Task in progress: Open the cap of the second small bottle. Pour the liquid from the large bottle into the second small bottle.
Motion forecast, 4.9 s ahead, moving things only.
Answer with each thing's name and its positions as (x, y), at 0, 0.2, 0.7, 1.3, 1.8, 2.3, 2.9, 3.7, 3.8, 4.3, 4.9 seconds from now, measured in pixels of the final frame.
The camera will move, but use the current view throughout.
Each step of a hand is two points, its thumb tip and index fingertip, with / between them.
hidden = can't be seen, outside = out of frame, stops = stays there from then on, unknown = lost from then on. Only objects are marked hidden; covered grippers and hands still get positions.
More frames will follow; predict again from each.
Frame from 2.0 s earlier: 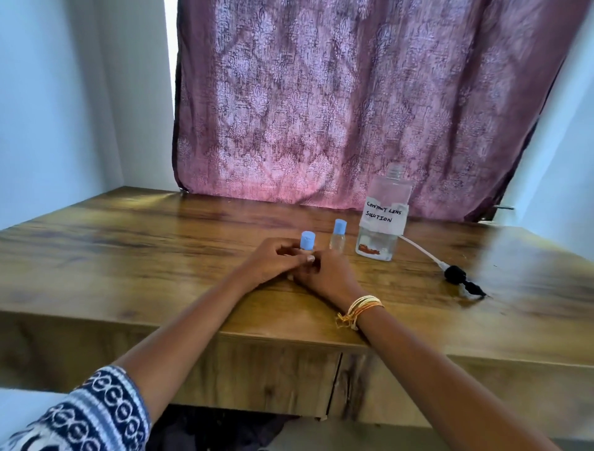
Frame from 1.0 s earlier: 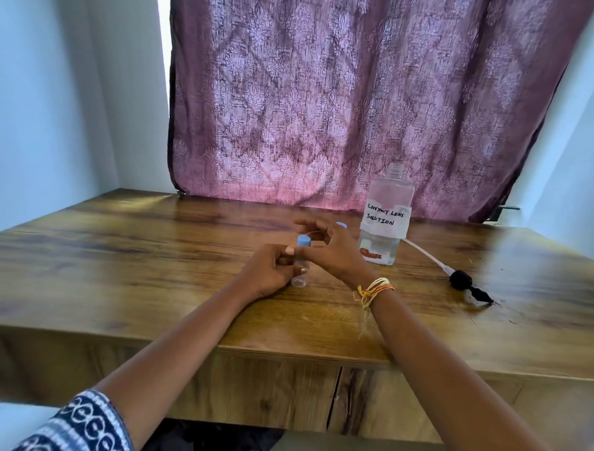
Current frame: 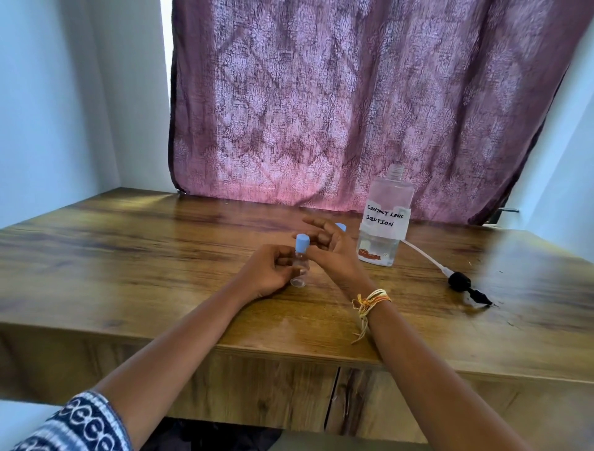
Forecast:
small clear bottle: (300, 270) (299, 270) (294, 269) (296, 265) (301, 265) (323, 264) (334, 275) (336, 282) stops
small blue cap: (303, 243) (303, 241) (298, 220) (293, 241) stops
large clear labeled bottle: (384, 219) (384, 219) (384, 219) (384, 219) (384, 219) (392, 218) (399, 226) (401, 244) (400, 243) (402, 240) (404, 239)
left hand: (303, 270)/(308, 260) (302, 271)/(308, 258) (301, 268)/(300, 261) (301, 273)/(299, 265) (310, 277)/(309, 262) (333, 271)/(329, 250) (340, 268)/(346, 258) stops
right hand: (300, 251)/(303, 222) (296, 249)/(303, 225) (294, 227)/(303, 214) (296, 240)/(293, 231) (364, 191)/(362, 185) (375, 199)/(400, 198) (365, 246)/(387, 209) (362, 253)/(371, 222) (363, 253)/(370, 222) (364, 250)/(370, 220) (366, 249)/(373, 218)

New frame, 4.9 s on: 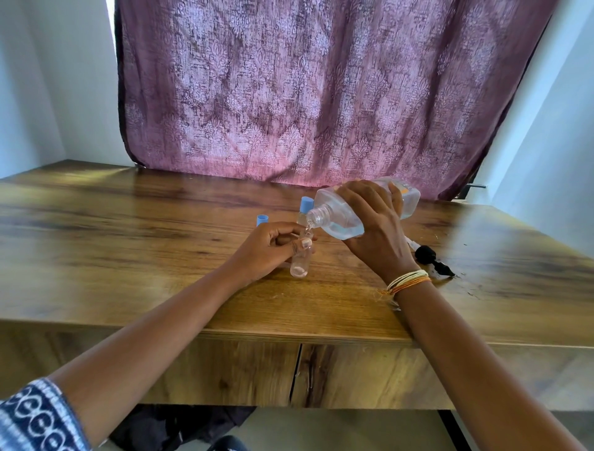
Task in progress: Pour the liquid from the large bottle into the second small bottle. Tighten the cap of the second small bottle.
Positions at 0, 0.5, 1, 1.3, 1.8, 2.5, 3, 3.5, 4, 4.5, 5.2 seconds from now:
large clear labeled bottle: (364, 208) (364, 207) (365, 206) (365, 207) (364, 207) (364, 207) (364, 208) (345, 216) (355, 197) (359, 197) (361, 193)
right hand: (333, 223)/(340, 190) (334, 222)/(341, 190) (334, 222)/(340, 189) (334, 221)/(341, 189) (335, 224)/(340, 189) (336, 223)/(340, 189) (333, 224)/(339, 189) (324, 232)/(338, 191) (347, 185)/(361, 160) (356, 181)/(353, 162) (368, 192)/(373, 186)

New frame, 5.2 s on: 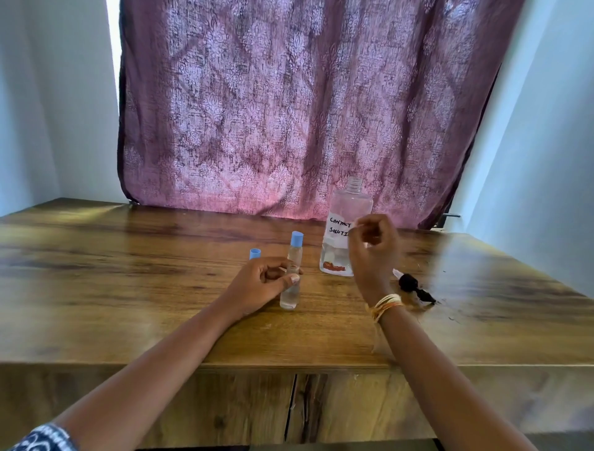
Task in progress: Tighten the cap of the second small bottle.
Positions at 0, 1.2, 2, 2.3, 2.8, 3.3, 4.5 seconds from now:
small clear bottle: (291, 289) (286, 292) (286, 293) (286, 294) (286, 294) (286, 293) (281, 278)
small blue cap: (255, 253) (266, 225) (289, 263) (287, 268) (289, 266) (289, 266) (284, 254)
left hand: (296, 279)/(302, 268) (294, 279)/(298, 275) (298, 289)/(295, 287) (299, 288)/(291, 288) (297, 289)/(297, 287) (299, 289)/(295, 287) (284, 281)/(281, 266)
right hand: (352, 227)/(356, 222) (263, 231)/(251, 220) (286, 271)/(288, 258) (278, 263)/(284, 249) (291, 273)/(285, 245) (294, 268)/(286, 246) (285, 282)/(283, 258)

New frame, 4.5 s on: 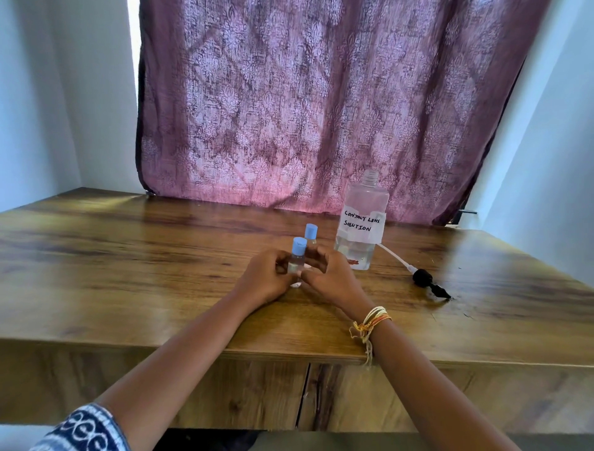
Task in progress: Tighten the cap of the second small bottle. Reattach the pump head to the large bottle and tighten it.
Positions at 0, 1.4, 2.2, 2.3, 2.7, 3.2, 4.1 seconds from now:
small clear bottle: (295, 270) hidden hidden hidden (291, 249) hidden hidden
large clear labeled bottle: (361, 223) (361, 227) (367, 238) stops
black pump head with white tube: (422, 278) (422, 262) (447, 120) (456, 94) (475, 16) (408, 111) (379, 172)
left hand: (298, 273)/(295, 257) (371, 182)/(345, 172) (385, 191)/(377, 201) (387, 193)/(378, 199) (388, 191)/(377, 195) (389, 191)/(380, 198) (398, 192)/(379, 199)
right hand: (299, 273)/(297, 250) (414, 262)/(421, 255) (435, 116)/(461, 103) (445, 91)/(475, 76) (469, 15)/outside (396, 114)/(417, 94) (369, 181)/(367, 164)

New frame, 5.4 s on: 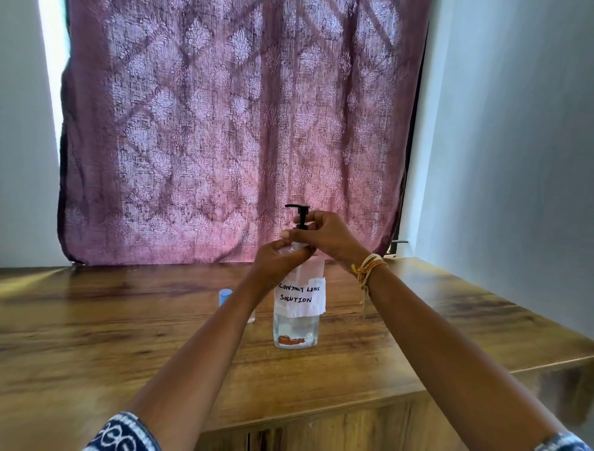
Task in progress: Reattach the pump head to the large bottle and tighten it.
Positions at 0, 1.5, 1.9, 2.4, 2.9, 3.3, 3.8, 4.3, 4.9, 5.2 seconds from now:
small clear bottle: (223, 318) (223, 318) (223, 318) (223, 318) (223, 318) (226, 317) (222, 291) (224, 270) stops
small blue cap: (226, 296) (226, 296) (226, 296) (226, 296) (226, 296) (227, 296) (222, 274) (224, 256) stops
small clear bottle with blue cap: (251, 315) (251, 315) (251, 315) (251, 315) (251, 315) (251, 315) (251, 315) (251, 315) (244, 292) (241, 269)
large clear labeled bottle: (299, 296) (298, 296) (299, 295) (300, 294) (298, 284) (297, 283) (286, 266) (276, 246) stops
black pump head with white tube: (302, 229) (302, 232) (301, 231) (300, 234) (298, 229) (299, 229) (287, 219) (276, 210) stops
left hand: (315, 247)/(310, 246) (309, 249)/(306, 249) (315, 239)/(308, 242) (288, 324)/(269, 298) (277, 332)/(277, 316) (247, 321)/(216, 309) (227, 296)/(225, 294) (223, 278)/(222, 270) (223, 288)/(212, 272) (220, 283)/(215, 272)
right hand: (290, 232)/(292, 225) (287, 240)/(293, 230) (280, 241)/(297, 224) (297, 338)/(308, 300) (285, 327)/(308, 293) (283, 326)/(307, 294) (275, 300)/(284, 279) (267, 277)/(274, 263) (234, 310)/(242, 296) (238, 277)/(243, 272)

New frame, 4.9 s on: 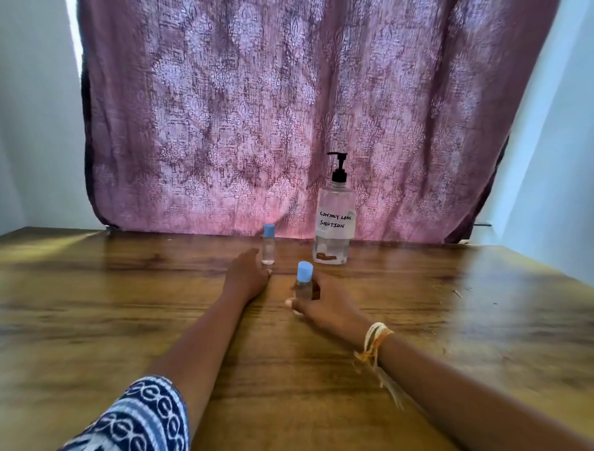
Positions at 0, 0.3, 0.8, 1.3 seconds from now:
small clear bottle with blue cap: (303, 287) (293, 250) (286, 242) (289, 251)
left hand: (269, 269)/(256, 249) (265, 263)/(259, 249) (269, 270)/(252, 258) (292, 336)/(278, 309)
right hand: (285, 304)/(294, 285) (287, 257)/(292, 251) (278, 261)/(284, 258) (307, 336)/(316, 326)

